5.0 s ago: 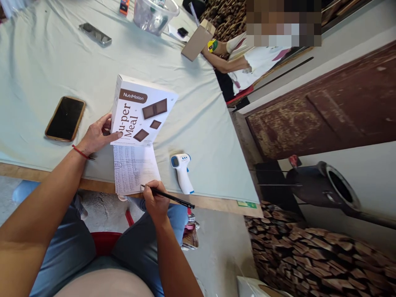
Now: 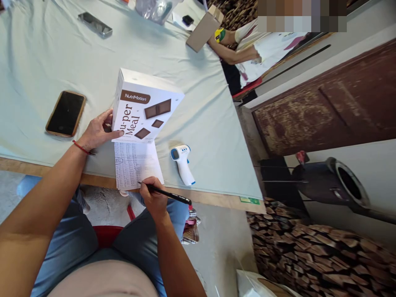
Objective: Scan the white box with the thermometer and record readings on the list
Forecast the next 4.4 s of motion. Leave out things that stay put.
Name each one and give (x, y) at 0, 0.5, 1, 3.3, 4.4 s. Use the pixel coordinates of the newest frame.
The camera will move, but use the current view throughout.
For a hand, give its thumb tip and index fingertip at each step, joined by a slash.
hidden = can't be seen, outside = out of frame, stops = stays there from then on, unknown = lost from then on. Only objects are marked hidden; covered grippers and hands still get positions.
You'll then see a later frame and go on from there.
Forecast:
white Super Meal box: (146, 106) (146, 106) (146, 106) (132, 107) (128, 102)
white and blue infrared thermometer: (183, 162) (183, 162) (183, 162) (183, 162) (166, 109)
black pen: (166, 193) (167, 193) (169, 193) (135, 145) (129, 139)
left hand: (125, 137)/(122, 113) (126, 137)/(122, 115) (125, 138)/(122, 115) (116, 125)/(110, 105) (116, 122)/(112, 109)
right hand: (142, 184)/(142, 188) (144, 184)/(143, 189) (145, 184)/(145, 189) (155, 150)/(158, 138) (147, 119)/(141, 124)

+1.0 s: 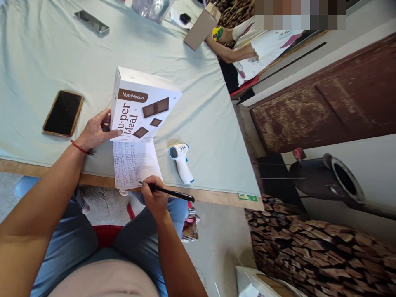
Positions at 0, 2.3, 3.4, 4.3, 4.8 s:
white Super Meal box: (144, 105) (130, 106) (126, 102) (127, 104) (126, 97)
white and blue infrared thermometer: (181, 160) (181, 160) (164, 108) (175, 121) (210, 162)
black pen: (168, 191) (133, 144) (127, 138) stops
left hand: (123, 137)/(120, 114) (114, 124)/(108, 104) (114, 121)/(110, 108) (114, 122)/(111, 108) (116, 119)/(111, 107)
right hand: (144, 183)/(144, 188) (154, 149)/(156, 137) (145, 118)/(139, 123) (155, 132)/(150, 136) (187, 169)/(177, 167)

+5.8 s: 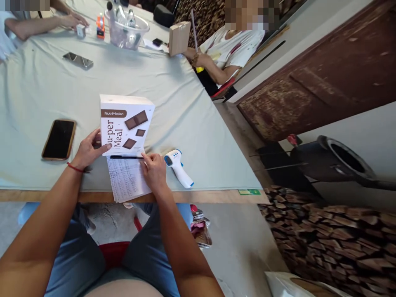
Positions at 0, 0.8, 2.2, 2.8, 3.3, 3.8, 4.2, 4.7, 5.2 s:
white Super Meal box: (126, 126) (131, 131) (131, 129) (131, 129) (131, 128) (122, 125) (118, 122) stops
white and blue infrared thermometer: (177, 166) (177, 166) (177, 166) (177, 166) (177, 166) (177, 166) (172, 158) (136, 145) (134, 146)
black pen: (127, 158) (162, 203) (156, 201) (153, 202) (149, 203) (135, 165) (135, 153) stops
left hand: (112, 147)/(107, 130) (119, 158)/(115, 137) (118, 157)/(115, 137) (118, 156)/(115, 137) (118, 156)/(113, 135) (109, 144)/(100, 128) (107, 137)/(102, 129) (107, 136)/(103, 129) (108, 137)/(105, 131)
right hand: (143, 162)/(140, 157) (142, 196)/(144, 200) (142, 196)/(143, 201) (144, 195)/(144, 201) (145, 195)/(146, 201) (151, 166)/(148, 161) (170, 164)/(174, 164) (129, 154)/(127, 161) (127, 155)/(124, 154)

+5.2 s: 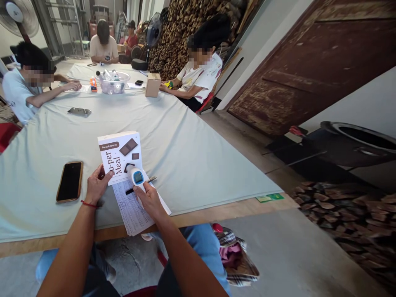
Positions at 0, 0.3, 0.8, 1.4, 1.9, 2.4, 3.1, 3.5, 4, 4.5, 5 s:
white Super Meal box: (120, 157) (120, 156) (122, 154) (123, 158) (128, 163) (133, 164) stops
white and blue infrared thermometer: (137, 177) (141, 178) (191, 181) (184, 181) (191, 191) stops
black pen: (132, 191) (132, 191) (132, 191) (132, 191) (140, 202) (163, 249) (165, 244) (165, 242) (165, 242) (164, 242) (168, 243)
left hand: (114, 172)/(111, 166) (114, 172)/(109, 164) (113, 170)/(109, 163) (117, 174)/(111, 165) (123, 182)/(116, 169) (128, 216)/(120, 201) (148, 244)/(151, 233) stops
right hand: (133, 185)/(131, 184) (137, 188)/(134, 189) (183, 190)/(178, 194) (173, 188)/(174, 177) (162, 198)/(162, 199) (165, 222)/(166, 220) (158, 228)/(160, 234) (159, 228)/(160, 235) (159, 228)/(162, 236) (159, 228)/(162, 235) (162, 227)/(164, 234)

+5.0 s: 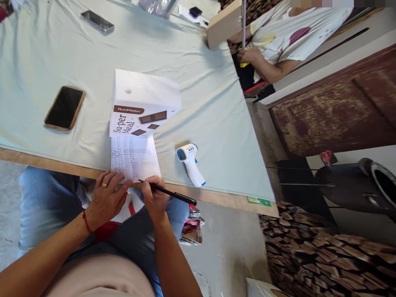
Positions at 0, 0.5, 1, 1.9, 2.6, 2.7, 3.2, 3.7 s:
black pen: (168, 192) (164, 189) (165, 190) (175, 202) (157, 149) (157, 148) (152, 151) (152, 151)
left hand: (125, 190)/(132, 181) (125, 190)/(135, 181) (125, 189)/(133, 181) (125, 190)/(132, 181) (117, 187)/(119, 172) (115, 184)/(118, 170) (112, 177)/(119, 169) (109, 168)/(122, 161)
right hand: (145, 181)/(144, 187) (143, 180)/(142, 186) (144, 181)/(144, 187) (158, 181)/(156, 179) (158, 155)/(167, 140) (158, 154)/(169, 140) (155, 153)/(160, 140) (155, 153)/(160, 141)

